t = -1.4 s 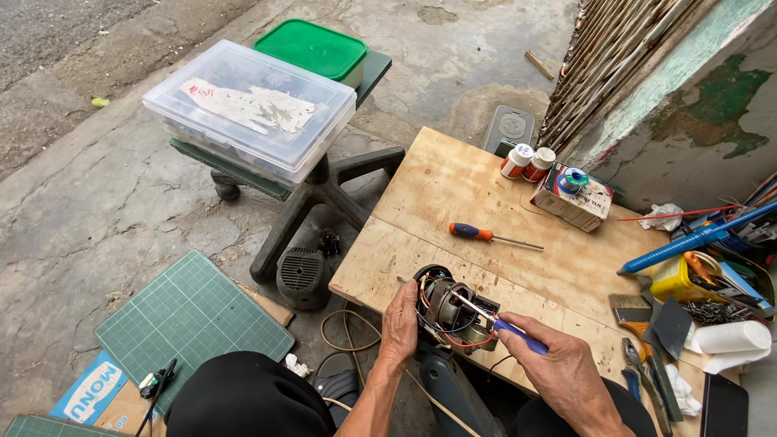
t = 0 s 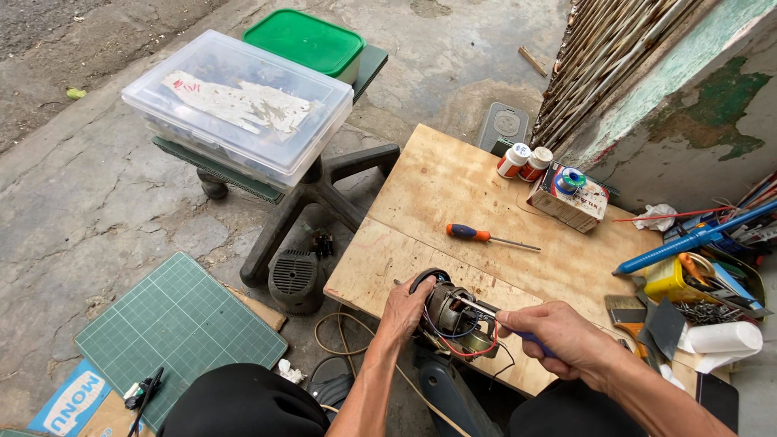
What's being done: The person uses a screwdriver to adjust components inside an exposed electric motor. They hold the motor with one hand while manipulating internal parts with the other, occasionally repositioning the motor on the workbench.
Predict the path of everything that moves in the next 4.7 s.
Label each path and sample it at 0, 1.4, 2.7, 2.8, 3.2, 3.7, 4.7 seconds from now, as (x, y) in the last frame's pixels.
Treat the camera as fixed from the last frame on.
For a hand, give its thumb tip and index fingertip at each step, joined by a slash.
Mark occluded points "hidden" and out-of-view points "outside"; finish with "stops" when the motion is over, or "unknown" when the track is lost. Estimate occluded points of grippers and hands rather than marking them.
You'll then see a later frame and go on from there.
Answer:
left hand: (433, 277)/(437, 275) (434, 279)/(432, 275) (438, 271)/(438, 293) (438, 273)/(440, 285) (440, 277)/(434, 277) (422, 269)/(431, 297) (413, 271)/(427, 299)
right hand: (503, 314)/(497, 335) (493, 322)/(530, 355) (485, 309)/(516, 341) (488, 316)/(528, 345) (492, 328)/(524, 327) (502, 323)/(517, 319) (508, 328)/(525, 314)

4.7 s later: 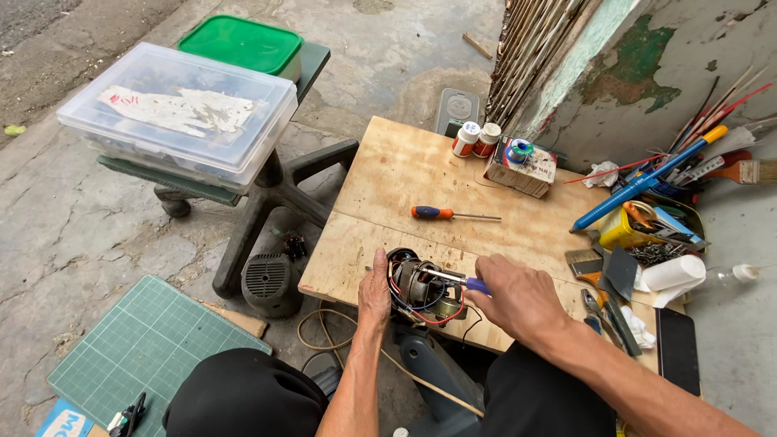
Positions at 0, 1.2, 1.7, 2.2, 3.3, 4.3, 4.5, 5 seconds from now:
purple-handled screwdriver: (467, 283) (469, 281) (469, 283) (481, 287) (483, 287) (483, 292) stops
left hand: (380, 256)/(398, 282) (382, 256)/(376, 253) (469, 283)/(466, 279) (494, 295)/(493, 270) (489, 285)/(480, 289) (484, 297)/(481, 296) stops
right hand: (472, 292)/(484, 277) (469, 293)/(478, 282) (462, 298)/(480, 278) (495, 297)/(497, 289) (504, 295)/(514, 292) (498, 311)/(499, 296) (498, 309)/(501, 286) (503, 312)/(501, 289)

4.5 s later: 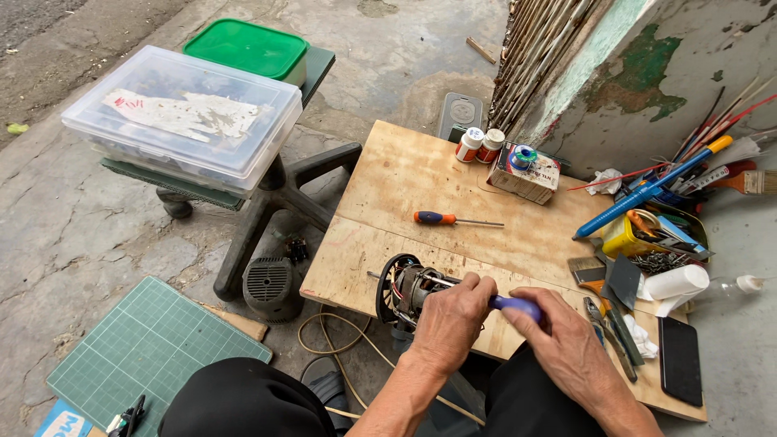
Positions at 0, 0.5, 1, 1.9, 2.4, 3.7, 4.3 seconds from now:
left hand: (481, 302)/(487, 300) (483, 301)/(487, 303) (489, 291)/(482, 296) (496, 289)/(483, 293) (492, 291)/(480, 297) (487, 286)/(483, 296) (487, 287)/(481, 282)
right hand: (502, 317)/(506, 294) (508, 320)/(505, 296) (508, 307)/(509, 288) (512, 303)/(513, 290) (519, 291)/(510, 291) (513, 287)/(508, 296) (509, 291)/(504, 280)

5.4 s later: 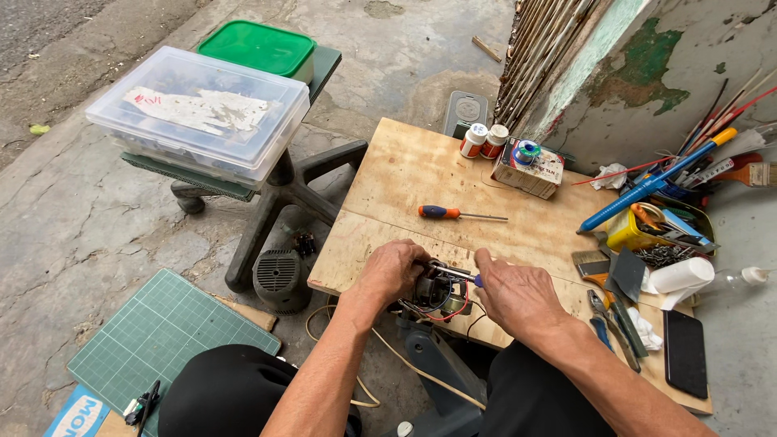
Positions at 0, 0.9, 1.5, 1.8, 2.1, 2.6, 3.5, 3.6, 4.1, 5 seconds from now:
exposed electric fan motor: (426, 288) (433, 290) (433, 290) (436, 286) (441, 277) (430, 271) (425, 277) (424, 279) (431, 272) (438, 258)
purple-handled screwdriver: (476, 279) (493, 279) (495, 281) (497, 278) (545, 263) (543, 275) stops
blue and green solder spool: (527, 152) (527, 152) (527, 152) (527, 152) (527, 152) (527, 143) (456, 186) stops
printed cardboard box lid: (529, 168) (529, 168) (529, 168) (529, 168) (529, 168) (529, 168) (531, 165) (529, 165) (533, 167) (550, 146)
left hand: (421, 269)/(426, 267) (429, 272)/(430, 267) (429, 278)/(430, 250) (436, 271)/(442, 265) (438, 266)/(437, 262) (429, 278)/(430, 271) (430, 294)/(428, 285) (426, 294)/(427, 286) (431, 285)/(431, 278) (436, 260)/(437, 257)
right hand: (482, 286)/(489, 275) (468, 278)/(470, 279) (467, 278)/(464, 273) (469, 270)/(467, 270) (516, 244)/(526, 254) (511, 146)/(537, 121) (520, 167)/(546, 145) (519, 184)/(541, 149) (523, 170)/(552, 150) (540, 149)/(574, 127)

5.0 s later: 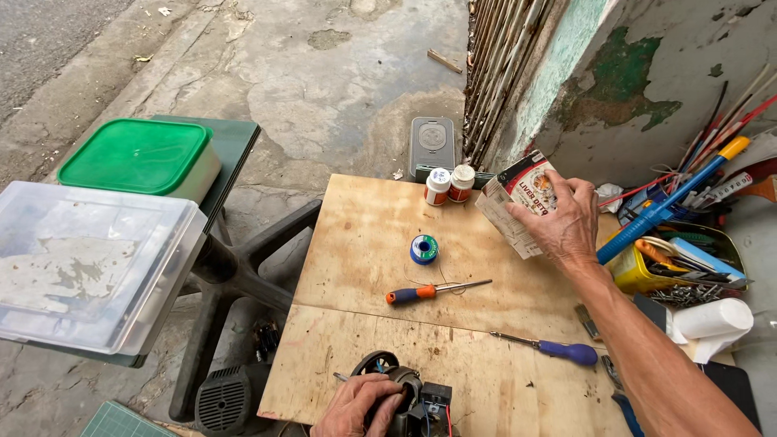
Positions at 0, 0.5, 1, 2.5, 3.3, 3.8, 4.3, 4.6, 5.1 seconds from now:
exposed electric fan motor: (402, 396) (402, 403) (399, 420) (390, 431) (403, 434) (403, 431) (395, 431) (398, 420) (396, 402)
purple-handled screwdriver: (543, 346) (543, 346) (543, 346) (543, 346) (543, 346) (549, 365) (499, 407) (489, 410) (483, 406)
printed cardboard box lid: (524, 200) (603, 191) (499, 371) (499, 363) stops
left hand: (401, 393)/(402, 386) (401, 399)/(403, 392) (399, 408)/(401, 401) (371, 417)/(382, 373) (381, 415)/(385, 379) (375, 419)/(390, 389) outside/(384, 385) outside/(362, 367) (412, 426)/(347, 356)
right hand: (513, 207)/(551, 171) (673, 190)/(615, 149) (538, 340)/(516, 345) (396, 406)/(401, 406) (527, 357)/(529, 343) (577, 391)/(578, 383) outside/(506, 411) (515, 436)/(503, 428) (509, 416)/(490, 408)

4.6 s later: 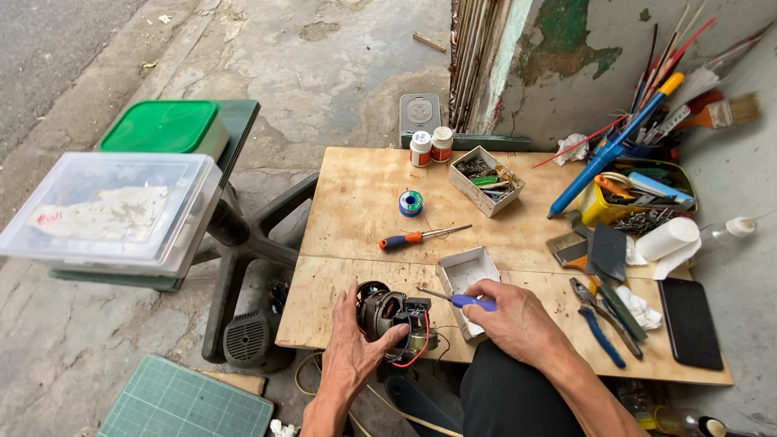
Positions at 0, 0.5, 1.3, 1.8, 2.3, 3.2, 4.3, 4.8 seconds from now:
right hand: (470, 308)/(465, 309) (468, 299)/(457, 300) (460, 309)/(452, 307) (461, 313)/(450, 311) (456, 305)/(450, 311) (443, 300)/(470, 317) (440, 287)/(453, 310) (444, 300)/(459, 317)

